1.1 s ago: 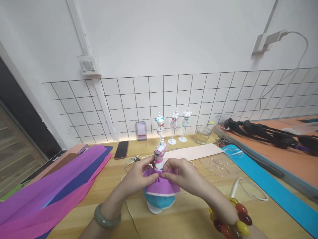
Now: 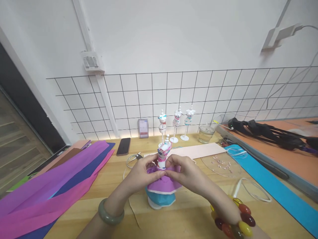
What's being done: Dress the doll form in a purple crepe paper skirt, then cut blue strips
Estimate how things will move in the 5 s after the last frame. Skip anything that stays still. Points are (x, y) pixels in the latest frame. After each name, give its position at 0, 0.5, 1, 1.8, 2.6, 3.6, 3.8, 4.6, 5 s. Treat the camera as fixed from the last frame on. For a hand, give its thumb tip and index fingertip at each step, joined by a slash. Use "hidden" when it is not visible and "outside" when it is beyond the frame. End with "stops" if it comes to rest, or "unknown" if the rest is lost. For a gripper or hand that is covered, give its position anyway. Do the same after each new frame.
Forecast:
doll dress form with blue underskirt: (162, 174) (161, 173) (161, 173) (161, 173) (161, 173) (154, 175) (153, 175) (159, 171) (159, 171)
purple crepe paper skirt with white trim: (163, 183) (166, 185) (165, 186) (164, 184) (163, 182) (152, 173) (151, 171) (161, 182) (159, 184)
left hand: (167, 173)/(168, 157) (162, 171)/(166, 155) (161, 171)/(167, 156) (160, 174)/(168, 155) (163, 172)/(167, 157) (158, 160)/(159, 153) (156, 158)/(156, 152) (160, 165)/(162, 152) (158, 167)/(162, 158)
right hand: (164, 172)/(168, 172) (166, 174)/(170, 177) (165, 177)/(164, 184) (165, 175)/(165, 178) (168, 175)/(167, 178) (160, 176)/(153, 170) (160, 177)/(156, 182) (166, 164)/(168, 164) (163, 176)/(168, 177)

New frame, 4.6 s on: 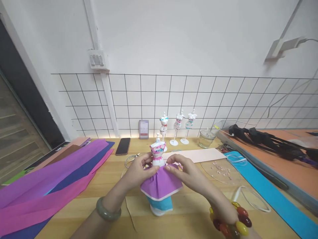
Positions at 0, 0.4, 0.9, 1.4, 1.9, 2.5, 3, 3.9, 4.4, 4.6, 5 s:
doll dress form with blue underskirt: (159, 173) (160, 173) (159, 172) (159, 172) (159, 172) (159, 173) (159, 173) (153, 179) (152, 178) (149, 176) (164, 177)
purple crepe paper skirt with white trim: (161, 184) (159, 186) (160, 185) (159, 184) (159, 184) (160, 185) (159, 185) (152, 168) (152, 170) (149, 170) (166, 192)
left hand: (161, 167)/(163, 154) (159, 168)/(163, 160) (159, 168)/(162, 157) (158, 169)/(162, 158) (159, 169)/(162, 157) (160, 171)/(164, 160) (161, 168)/(161, 158) (153, 162)/(152, 159) (151, 160)/(150, 158) (151, 157)/(149, 155) (166, 175)/(169, 162)
right hand: (167, 166)/(168, 167) (164, 178)/(168, 179) (164, 172)/(166, 177) (164, 173)/(163, 177) (164, 172)/(162, 175) (164, 170)/(165, 173) (163, 170)/(165, 172) (155, 183)/(150, 175) (158, 185)/(148, 186) (158, 188)/(147, 191) (170, 178)/(169, 161)

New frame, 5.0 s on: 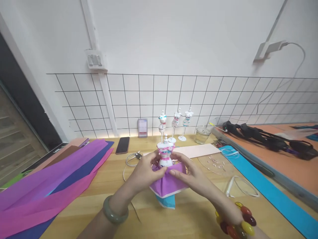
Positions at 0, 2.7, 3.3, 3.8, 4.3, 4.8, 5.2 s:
doll dress form with blue underskirt: (166, 170) (193, 182) (187, 179) (184, 182) (180, 184) (156, 160) (112, 135)
purple crepe paper skirt with white trim: (168, 183) (195, 175) (190, 175) (183, 195) (179, 198) (160, 165) (121, 137)
left hand: (167, 168)/(169, 156) (174, 174)/(180, 163) (167, 170)/(176, 167) (187, 183)/(181, 169) (181, 181)/(179, 174) (156, 154)/(152, 145) (111, 132)/(107, 127)

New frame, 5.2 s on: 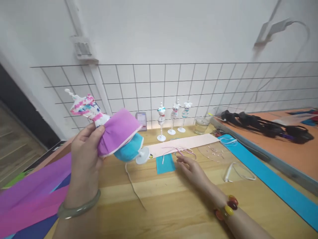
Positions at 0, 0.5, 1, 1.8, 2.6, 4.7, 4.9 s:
doll dress form with blue underskirt: (109, 130) (118, 138) (131, 146) (131, 143) (132, 146) (162, 174) (155, 169)
purple crepe paper skirt with white trim: (118, 131) (124, 133) (133, 138) (132, 136) (132, 137) (163, 163) (156, 157)
black and yellow thread snips: hidden hidden (165, 148) hidden (170, 160) (194, 181) (181, 173)
thin tape roll with trailing strip: hidden hidden (158, 145) hidden hidden (176, 167) (175, 166)
small blue crepe paper piece: (165, 164) (165, 164) (165, 164) (165, 164) (165, 164) (165, 164) (171, 185)
left hand: (108, 127)/(103, 122) (108, 128)/(108, 123) (124, 132)/(124, 133) (124, 132)/(123, 135) (123, 131)/(122, 136) (161, 156)/(164, 158) (156, 151)/(159, 153)

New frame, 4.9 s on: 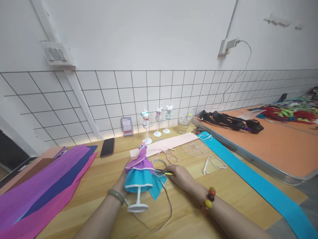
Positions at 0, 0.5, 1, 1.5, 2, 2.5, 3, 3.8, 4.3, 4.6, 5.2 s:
doll dress form with blue underskirt: (140, 173) (131, 171) (134, 162) (135, 163) (137, 163) (137, 162) (137, 161) (135, 161) (135, 161) (134, 160) (139, 164)
purple crepe paper skirt with white trim: (141, 161) (132, 160) (134, 152) (138, 152) (142, 154) (144, 158) (144, 157) (142, 157) (141, 157) (138, 156) (145, 164)
black and yellow thread snips: (166, 173) (181, 175) (184, 163) (161, 183) (161, 184) (160, 181) (159, 181) (159, 181) (160, 185) (163, 185) (160, 182)
thin tape roll with trailing strip: (159, 167) (177, 168) stops
small blue crepe paper piece: (157, 186) (146, 183) (143, 194) (135, 198) stops
left hand: (141, 155)/(144, 157) (131, 155)/(134, 154) (128, 148)/(128, 146) (131, 146)/(127, 145) (134, 147)/(130, 146) (135, 149)/(131, 146) (134, 149)/(130, 145) (133, 148)/(129, 144) (133, 148)/(129, 143) (132, 147)/(128, 143) (138, 152)/(135, 147)
right hand: (168, 175)/(164, 174) (187, 177)/(181, 177) (177, 166)/(177, 174) (160, 173)/(153, 191) (154, 169)/(151, 184) (153, 165)/(150, 182) (154, 168)/(152, 185) (155, 169)/(151, 186) (156, 171)/(153, 189) (159, 171)/(155, 189) (156, 169)/(151, 187)

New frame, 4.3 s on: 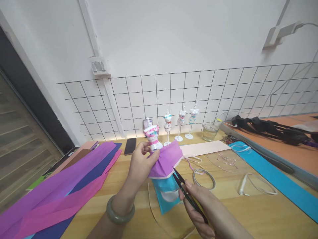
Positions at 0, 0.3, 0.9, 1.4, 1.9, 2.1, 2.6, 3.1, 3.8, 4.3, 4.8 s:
doll dress form with blue underskirt: (160, 163) (159, 163) (165, 168) (167, 169) (167, 169) (168, 169) stops
purple crepe paper skirt with white trim: (166, 161) (163, 159) (171, 168) (172, 169) (172, 168) (173, 169) stops
black and yellow thread snips: (189, 195) (193, 195) (190, 192) (190, 190) (189, 191) (190, 191) (192, 190) (188, 188) stops
left hand: (159, 150)/(154, 145) (157, 149)/(153, 144) (165, 155)/(161, 149) (166, 155)/(162, 149) (166, 155)/(161, 149) (167, 156)/(162, 150) stops
right hand: (185, 178)/(180, 197) (189, 179)/(183, 198) (185, 176)/(178, 194) (184, 175)/(180, 195) (185, 175)/(180, 196) (185, 175)/(181, 196) (186, 174)/(188, 200) (185, 175)/(181, 194) (183, 173)/(195, 211) (184, 174)/(185, 201) (184, 173)/(193, 208)

